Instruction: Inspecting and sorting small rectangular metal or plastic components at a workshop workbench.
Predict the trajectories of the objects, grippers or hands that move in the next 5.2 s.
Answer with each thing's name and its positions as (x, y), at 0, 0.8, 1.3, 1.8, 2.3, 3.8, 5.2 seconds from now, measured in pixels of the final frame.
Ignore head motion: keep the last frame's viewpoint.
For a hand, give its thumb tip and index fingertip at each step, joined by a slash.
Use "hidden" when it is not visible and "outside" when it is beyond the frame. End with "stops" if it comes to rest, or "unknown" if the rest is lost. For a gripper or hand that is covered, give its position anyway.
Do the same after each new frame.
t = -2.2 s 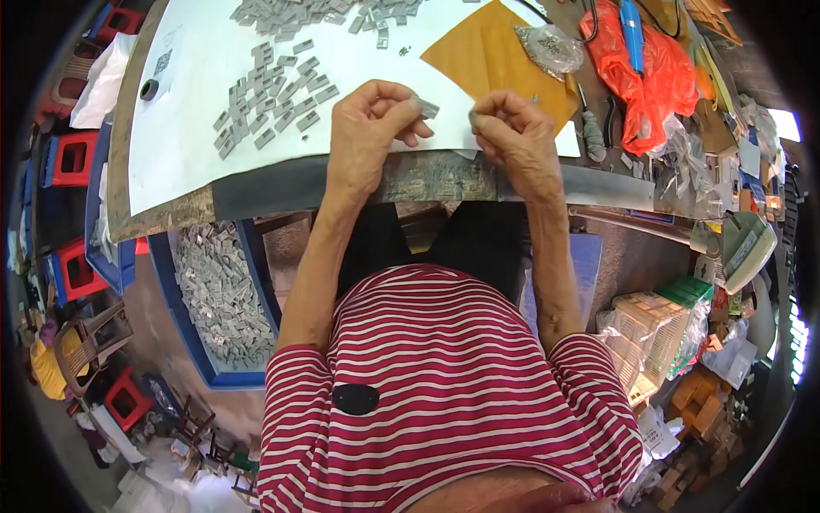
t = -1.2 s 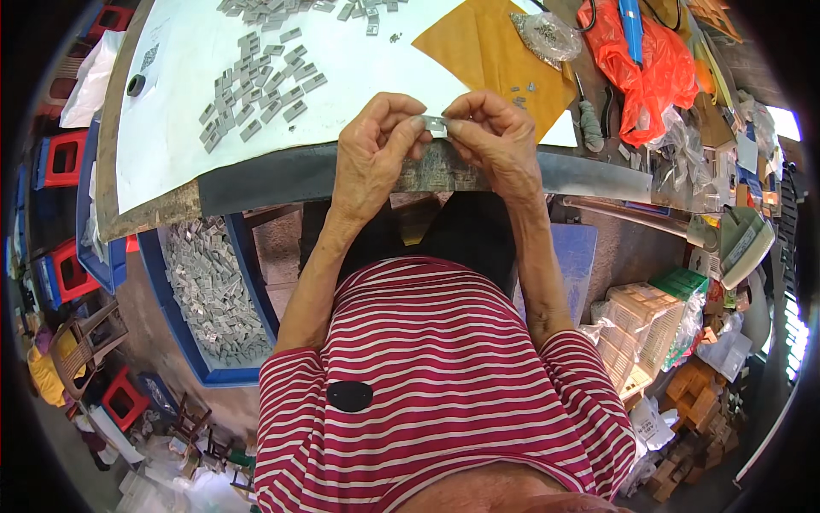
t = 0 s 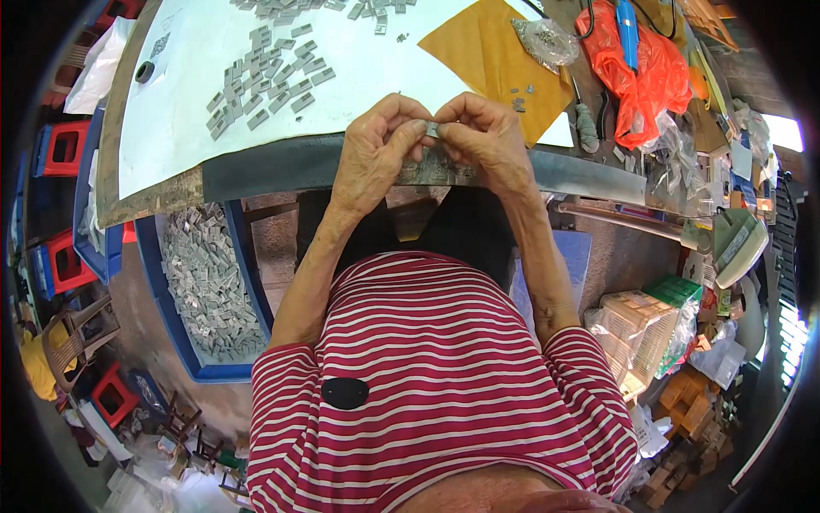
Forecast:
gray rectangular plastic piece: (432, 130) (404, 131) (386, 125) (333, 92) (330, 89) hidden (329, 93)
left hand: (426, 126)/(430, 122) (395, 122)/(401, 122) (384, 135)/(381, 117) (332, 99)/(325, 93) (324, 99)/(320, 89) (361, 30)/(362, 15) (434, 76)/(442, 77)
right hand: (442, 133)/(438, 126) (419, 122)/(409, 122) (406, 118)/(397, 118) (466, 106)/(455, 102) (539, 93)/(538, 93) (539, 88)/(540, 87) (529, 90)/(527, 83)

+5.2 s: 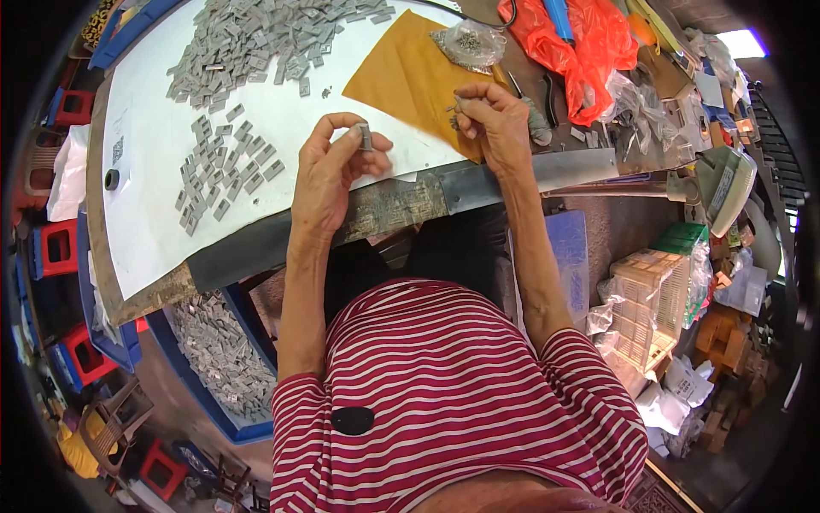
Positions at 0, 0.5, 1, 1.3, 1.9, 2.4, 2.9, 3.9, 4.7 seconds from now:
gray rectangular plastic piece: (365, 136) (378, 142) (374, 146) (376, 148) (387, 166) (384, 163) (375, 159) (372, 160) (285, 179)
tiny metal clip: (457, 99) (426, 111) (401, 129) (396, 135) (393, 161) (388, 160) (380, 156) hidden hidden
left hand: (359, 127)/(367, 124) (374, 147)/(382, 132) (371, 151)/(377, 141) (372, 151)/(378, 142) (375, 157)/(389, 153) (376, 159)/(388, 153) (363, 157)/(375, 149) (369, 164)/(372, 153) (287, 184)/(281, 176)
right hand: (462, 102)/(458, 95) (434, 115)/(430, 107) (412, 133)/(404, 126) (408, 138)/(399, 131) (401, 157)/(397, 153) (397, 155)/(395, 149) (392, 147)/(386, 146) (390, 150)/(384, 149) (404, 140)/(396, 138)

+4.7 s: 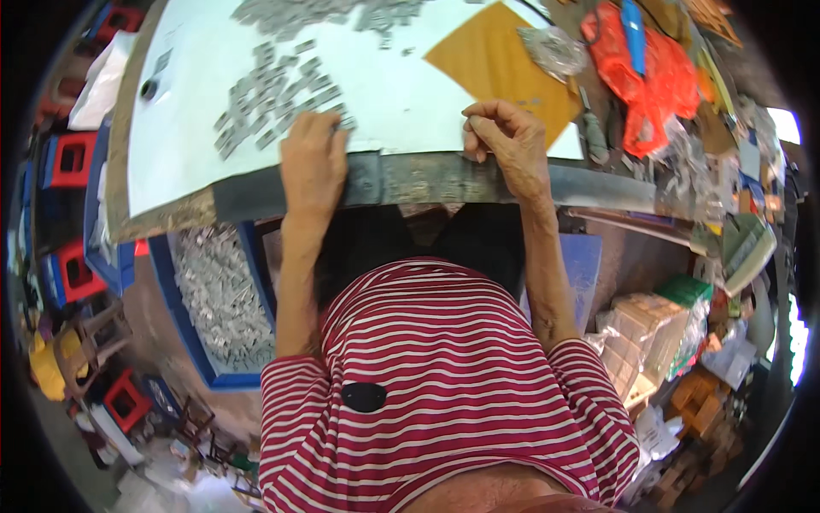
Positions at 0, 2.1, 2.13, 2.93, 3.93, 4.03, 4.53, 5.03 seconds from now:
gray rectangular plastic piece: (346, 124) hidden hidden (328, 128) stops
gray rectangular plastic piece: hidden hidden hidden (456, 110) (464, 150) (464, 151) (461, 153) (453, 154)
tiny metal clip: hidden hidden hidden (489, 119) (468, 145) (467, 148) hidden hidden
left hand: (342, 132)/(337, 122) (369, 47)/(362, 40) (370, 48)/(363, 41) (450, 126)/(456, 106) (451, 147)/(458, 142) (452, 149)/(459, 144) (453, 151)/(463, 141) (446, 161)/(451, 145)
right hand: (473, 120)/(465, 117) (553, 109)/(551, 103) (553, 109)/(551, 104) (499, 129)/(494, 119) (474, 152)/(475, 142) (473, 154)/(475, 145) (468, 157)/(470, 150) (465, 152)/(465, 147)

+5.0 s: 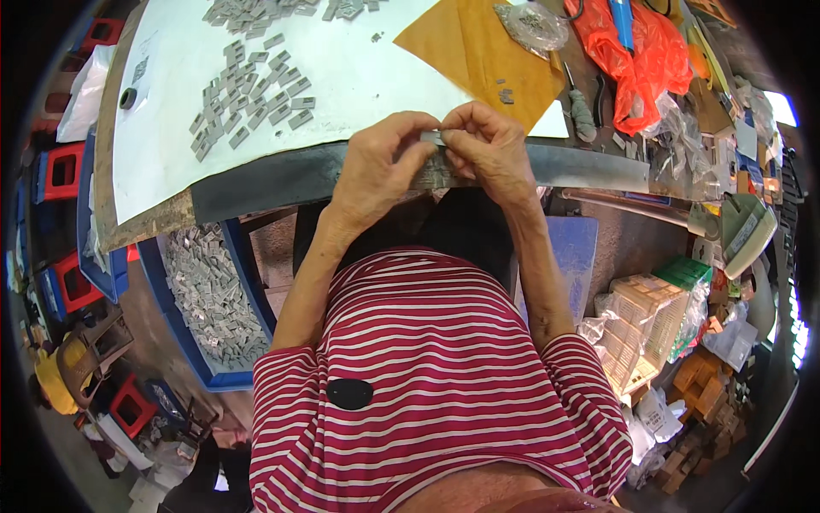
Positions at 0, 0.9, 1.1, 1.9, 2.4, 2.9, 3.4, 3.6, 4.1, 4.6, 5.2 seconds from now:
gray rectangular plastic piece: (432, 137) (322, 48) (314, 45) hidden hidden (297, 51) stops
gray rectangular plastic piece: hidden hidden hidden hidden hidden (407, 86) (400, 110) (397, 116) (395, 126) (402, 131) (400, 134)
tiny metal clip: hidden hidden hidden hidden hidden hidden (517, 78) (497, 87) (402, 121) hidden hidden
left hand: (425, 145)/(430, 128) (324, 54)/(319, 47) (311, 53)/(309, 45) (324, 15)/(315, 14) (325, 15)/(323, 12) (397, 87)/(397, 81) (397, 124)/(393, 105) (394, 129)/(391, 110) (387, 131)/(388, 113) (396, 139)/(398, 120) (398, 141)/(398, 123)
right hand: (444, 135)/(444, 130) (459, 111)/(448, 107) (468, 116)/(459, 111) (532, 107)/(522, 102) (518, 86)/(517, 80) (509, 79)/(514, 79) (518, 78)/(524, 80) (499, 89)/(500, 91) (416, 116)/(407, 110) (418, 129)/(417, 122) (411, 135)/(407, 128)

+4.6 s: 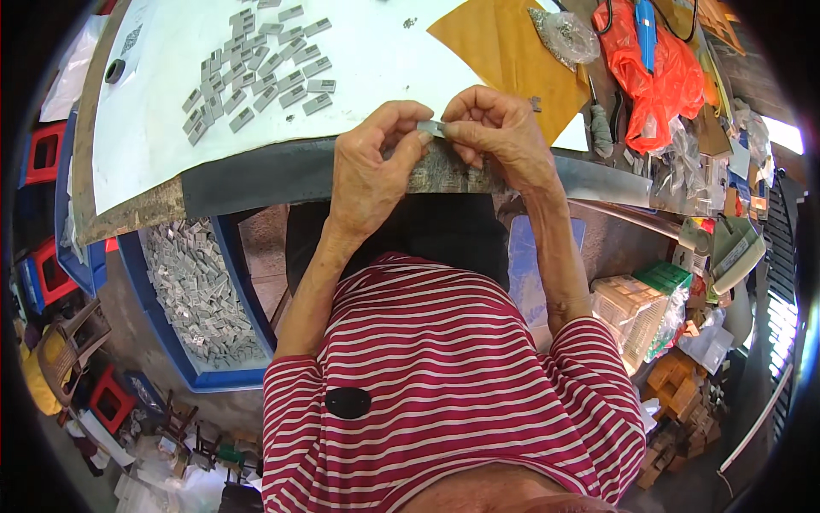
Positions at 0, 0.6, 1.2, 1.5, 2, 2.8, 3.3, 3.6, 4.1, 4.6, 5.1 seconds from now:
gray rectangular plastic piece: (430, 128) (429, 132) (421, 111) (400, 88) (325, 35) hidden hidden hidden hidden (332, 36) (332, 36)
gray rectangular plastic piece: hidden hidden hidden hidden hidden hidden hidden hidden hidden (460, 76) (471, 117)
tiny metal clip: hidden hidden hidden hidden hidden hidden (547, 98) (563, 99) (550, 95) (532, 96) (519, 107)
left hand: (424, 137)/(428, 115) (427, 139)/(428, 119) (411, 120)/(410, 101) (392, 97)/(391, 82) (315, 42)/(314, 34) (350, 53)/(359, 34) (378, 54)/(386, 38) (377, 4)/outside outside (456, 74)/(456, 80) (462, 117)/(469, 117)
right hand: (449, 128)/(448, 121) (441, 133)/(437, 126) (435, 107)/(427, 104) (437, 97)/(425, 94) (515, 109)/(506, 101) (542, 99)/(545, 94) (550, 101)/(552, 101) (567, 100)/(568, 98) (560, 102)/(552, 99) (546, 98)/(540, 101) (529, 108)/(525, 103)

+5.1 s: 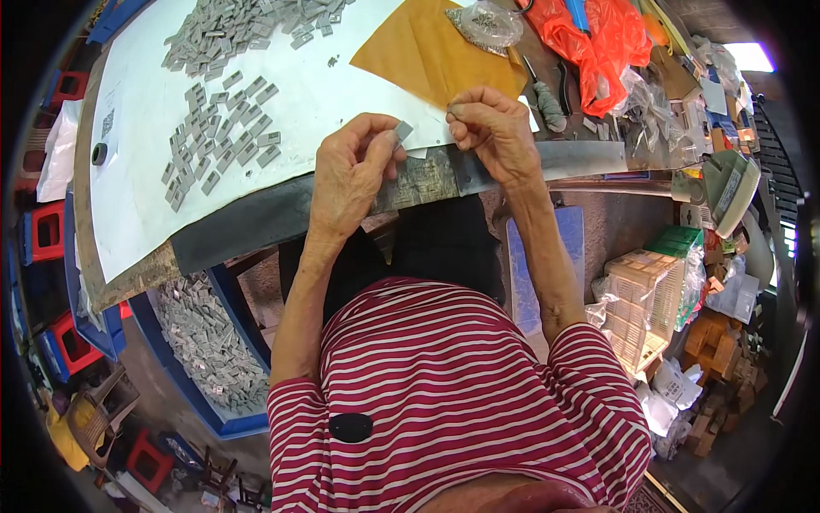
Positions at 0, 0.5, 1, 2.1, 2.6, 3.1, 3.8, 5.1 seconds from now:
gray rectangular plastic piece: (401, 132) (405, 142) (403, 143) (415, 142) (417, 155) (415, 160) (423, 165) (412, 168)
tiny metal clip: (450, 109) (441, 122) (437, 126) (435, 138) (421, 148) (424, 160) hidden hidden
left hand: (391, 135)/(401, 133) (396, 145)/(404, 141) (392, 149)/(402, 140) (412, 151)/(421, 138) (415, 152)/(423, 140) (403, 155)/(411, 159) (415, 166)/(416, 170) (415, 177)/(410, 163)
right hand: (459, 107)/(454, 103) (451, 119)/(447, 118) (444, 122)/(442, 119) (447, 135)/(439, 135) (431, 148)/(427, 146) (434, 159)/(431, 155) (440, 162)/(437, 157) (429, 163)/(425, 158)

